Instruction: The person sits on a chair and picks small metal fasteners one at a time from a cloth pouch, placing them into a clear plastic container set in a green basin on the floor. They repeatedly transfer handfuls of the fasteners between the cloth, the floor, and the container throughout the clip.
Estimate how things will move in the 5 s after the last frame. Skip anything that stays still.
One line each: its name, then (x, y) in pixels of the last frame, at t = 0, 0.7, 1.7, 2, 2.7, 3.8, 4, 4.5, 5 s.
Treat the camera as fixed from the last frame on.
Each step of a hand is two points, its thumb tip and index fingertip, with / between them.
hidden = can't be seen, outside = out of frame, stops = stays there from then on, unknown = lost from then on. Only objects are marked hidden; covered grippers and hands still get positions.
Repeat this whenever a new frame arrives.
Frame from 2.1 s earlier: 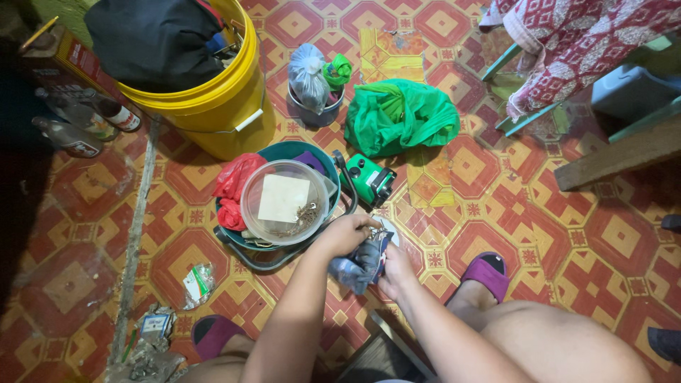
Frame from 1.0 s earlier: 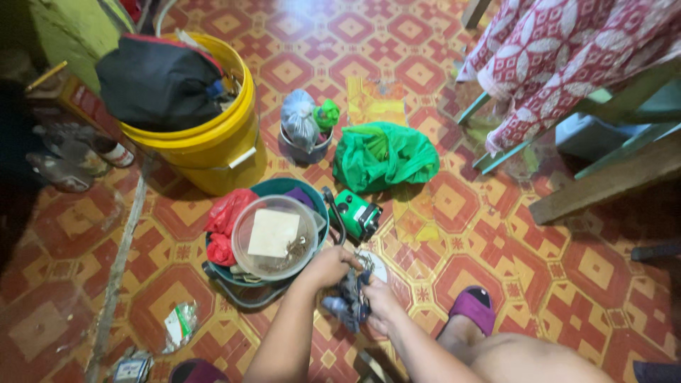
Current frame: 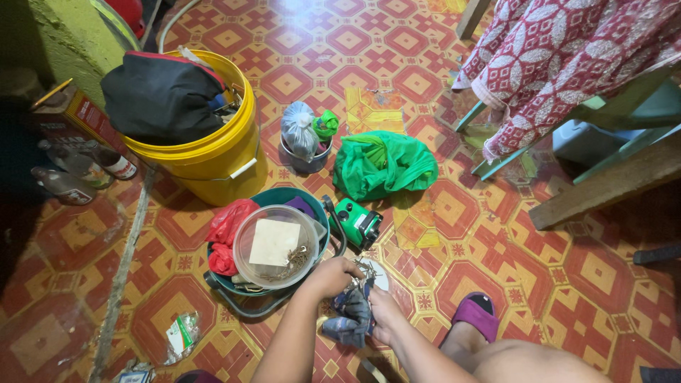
blue floral cloth: (350, 315) (350, 316) (343, 318) (344, 330) (342, 340) (335, 345) (334, 346) (337, 337) (342, 314)
left hand: (347, 282)/(361, 275) (345, 282)/(362, 273) (352, 283)/(350, 279) (349, 290)/(341, 291) outside (292, 257)/(293, 253) (293, 257)/(293, 256) (289, 261)/(289, 259) (321, 274)/(323, 271)
right hand: (361, 286)/(353, 286) (361, 288)/(353, 291) (355, 298)/(347, 289) (356, 318)/(347, 315) (346, 349)/(339, 353) (339, 348)/(325, 342) (337, 348)/(324, 341) (347, 323)/(336, 314) (360, 298)/(346, 293)

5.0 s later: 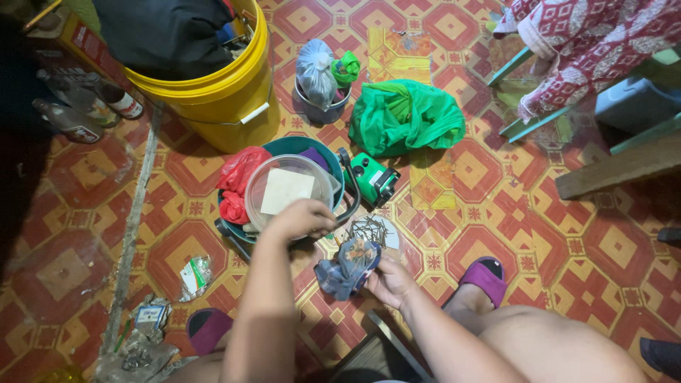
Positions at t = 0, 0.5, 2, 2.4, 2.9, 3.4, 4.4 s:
blue floral cloth: (349, 267) (363, 264) (366, 262) (363, 267) (369, 262) (366, 269) (346, 344)
left hand: (331, 226)/(333, 223) (368, 232)/(366, 232) (363, 220)/(366, 217) (368, 222)/(369, 219) (372, 236)/(369, 232) (375, 246)/(374, 240) (360, 254)/(357, 251)
right hand: (368, 252)/(354, 247) (380, 247)/(366, 238) (382, 248)/(364, 244) (378, 247)/(366, 243) (384, 244)/(364, 241) (385, 245)/(371, 243) (339, 328)/(332, 335)

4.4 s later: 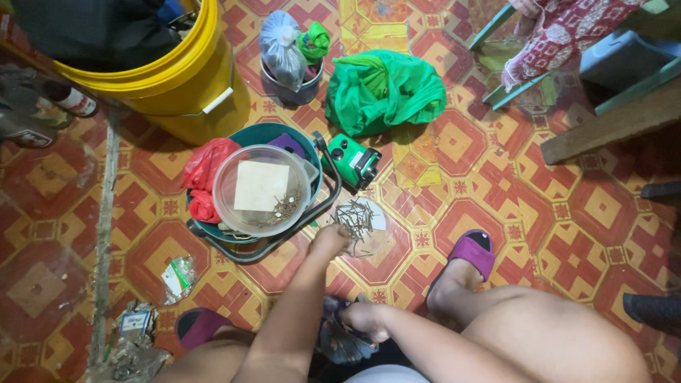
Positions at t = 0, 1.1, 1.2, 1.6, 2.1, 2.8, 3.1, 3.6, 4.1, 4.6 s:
blue floral cloth: (340, 336) (330, 315) (330, 310) (338, 269) (340, 263) (345, 264) (345, 264) (344, 265) (344, 262) (348, 268)
left hand: (349, 242)/(346, 239) (282, 195)/(285, 192) (281, 202)/(282, 201) (285, 205)/(282, 200) (303, 216)/(300, 209) (338, 217)/(344, 210) (344, 223)/(348, 219) (346, 235)/(349, 230) (355, 230)/(351, 227) (356, 232)/(354, 232)
right hand: (332, 321)/(325, 329) (330, 294)/(321, 308) (334, 286)/(324, 298) (355, 255)/(334, 257) (357, 242)/(338, 240) (354, 243)/(345, 241) (356, 235)/(346, 239) (352, 243)/(347, 237) (356, 245)/(350, 238) (362, 246)/(356, 237)

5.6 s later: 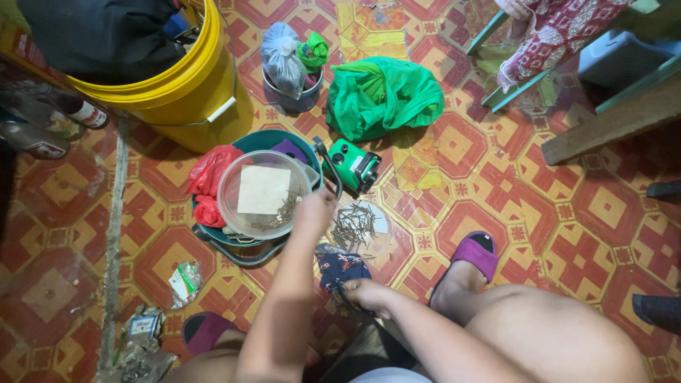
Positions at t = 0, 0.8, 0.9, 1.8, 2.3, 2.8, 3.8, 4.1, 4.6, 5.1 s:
blue floral cloth: (340, 272) (351, 280) (355, 281) (347, 271) (344, 271) (341, 268) (366, 251) (343, 260) (343, 264) (341, 246)
left hand: (331, 202)/(332, 201) (349, 285)/(347, 282) (347, 276)/(344, 273) (337, 259)/(337, 257) (333, 258)/(333, 256) (323, 255)/(331, 251) (378, 239)/(374, 209) (290, 206)/(291, 204) (287, 206)/(289, 204) (303, 205)/(300, 200)
right hand: (342, 298)/(337, 301) (397, 282)/(390, 279) (403, 289)/(399, 278) (391, 276)/(393, 275) (375, 256)/(381, 255) (347, 226)/(344, 233) (377, 224)/(355, 221) (383, 228)/(350, 233) (364, 239)/(337, 241) (356, 230)/(341, 223)

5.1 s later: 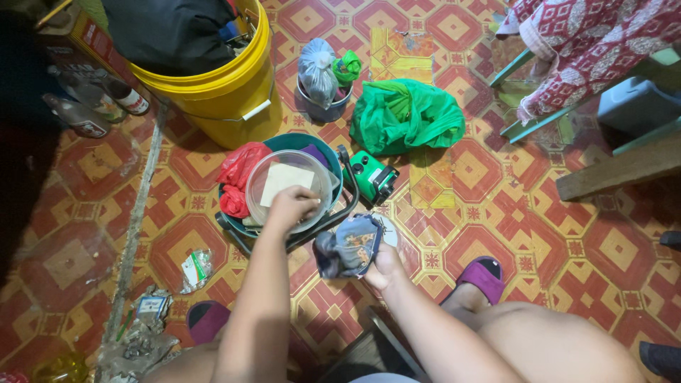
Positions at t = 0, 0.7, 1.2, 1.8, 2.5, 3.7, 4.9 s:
blue floral cloth: (349, 248) (351, 253) (352, 255) (354, 258) (354, 258) (357, 254) (348, 286)
left hand: (318, 204)/(316, 199) (344, 225)/(343, 220) (345, 222)/(345, 217) (347, 222)/(345, 217) (347, 217)/(346, 216) (353, 247)/(353, 234) (343, 224)/(347, 228)
right hand: (366, 234)/(352, 226) (365, 235)/(346, 231) (362, 232)/(350, 229) (359, 235)/(346, 232) (360, 237)/(346, 234) (367, 235)/(349, 230) (342, 284)/(330, 292)

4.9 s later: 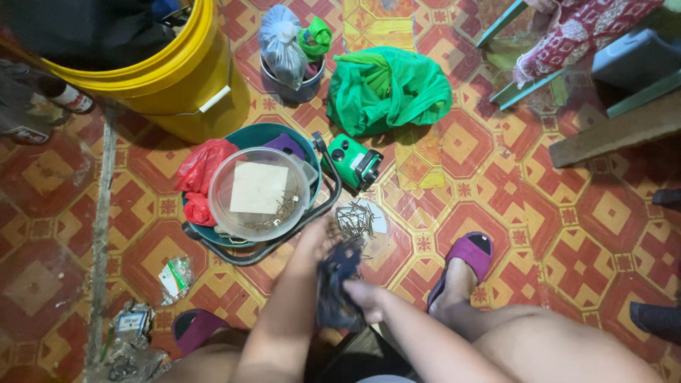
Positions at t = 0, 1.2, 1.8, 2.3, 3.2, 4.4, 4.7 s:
blue floral cloth: (339, 285) (328, 299) (324, 283) (334, 256) (344, 255) (341, 261) (346, 251)
left hand: (329, 216)/(334, 220) (278, 202)/(279, 200) (279, 211)/(277, 209) (310, 221)/(310, 217) (335, 227)/(338, 221) (328, 220)/(325, 213) (323, 221)/(325, 211)
right hand: (333, 284)/(321, 294) (330, 284)/(316, 294) (343, 262)/(324, 262) (358, 240)/(334, 235) (361, 238)/(340, 232) (353, 232)/(336, 237) (359, 233)/(339, 230)

